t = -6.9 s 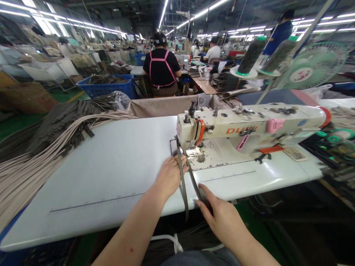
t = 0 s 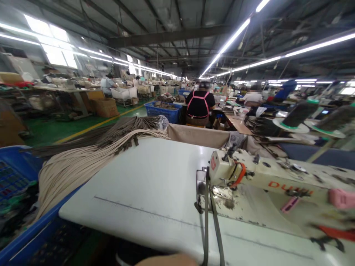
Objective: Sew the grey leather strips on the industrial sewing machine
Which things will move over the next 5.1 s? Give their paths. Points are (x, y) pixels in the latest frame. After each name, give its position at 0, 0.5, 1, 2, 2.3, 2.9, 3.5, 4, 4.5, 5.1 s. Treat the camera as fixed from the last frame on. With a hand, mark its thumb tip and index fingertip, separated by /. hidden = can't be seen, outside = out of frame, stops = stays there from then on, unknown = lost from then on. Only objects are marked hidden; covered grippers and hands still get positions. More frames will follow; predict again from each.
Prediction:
grey leather strip: (217, 225) (227, 255) (215, 255) (212, 212) hidden hidden hidden hidden hidden hidden
grey leather strip: hidden outside outside (233, 244) (229, 238) (220, 226) (216, 217) (217, 215) (219, 223) (219, 227)

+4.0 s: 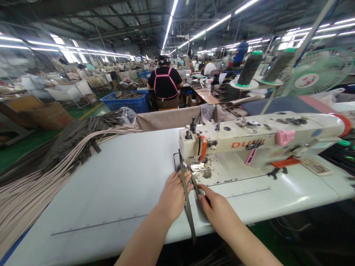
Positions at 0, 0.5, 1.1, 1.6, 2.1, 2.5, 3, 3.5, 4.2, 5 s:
grey leather strip: (197, 189) (199, 195) (200, 199) (200, 201) (200, 201) (201, 203) stops
right hand: (201, 194)/(196, 185) (204, 204)/(199, 196) (207, 208)/(199, 198) (207, 211)/(200, 200) (208, 213)/(200, 201) (210, 215)/(202, 203) (211, 217)/(203, 205) (210, 217)/(203, 205) (211, 219)/(203, 205) (207, 219)/(203, 205)

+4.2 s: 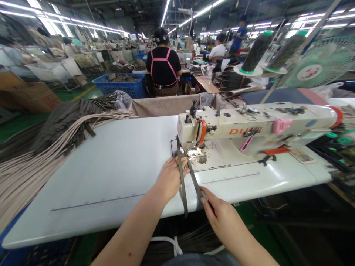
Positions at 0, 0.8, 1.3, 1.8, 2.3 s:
grey leather strip: (197, 187) (196, 187) (197, 187) (196, 189) (196, 197)
right hand: (204, 197)/(198, 187) (201, 198)/(198, 187) (200, 199)/(198, 187) (199, 201)/(198, 187) (201, 220)/(205, 230)

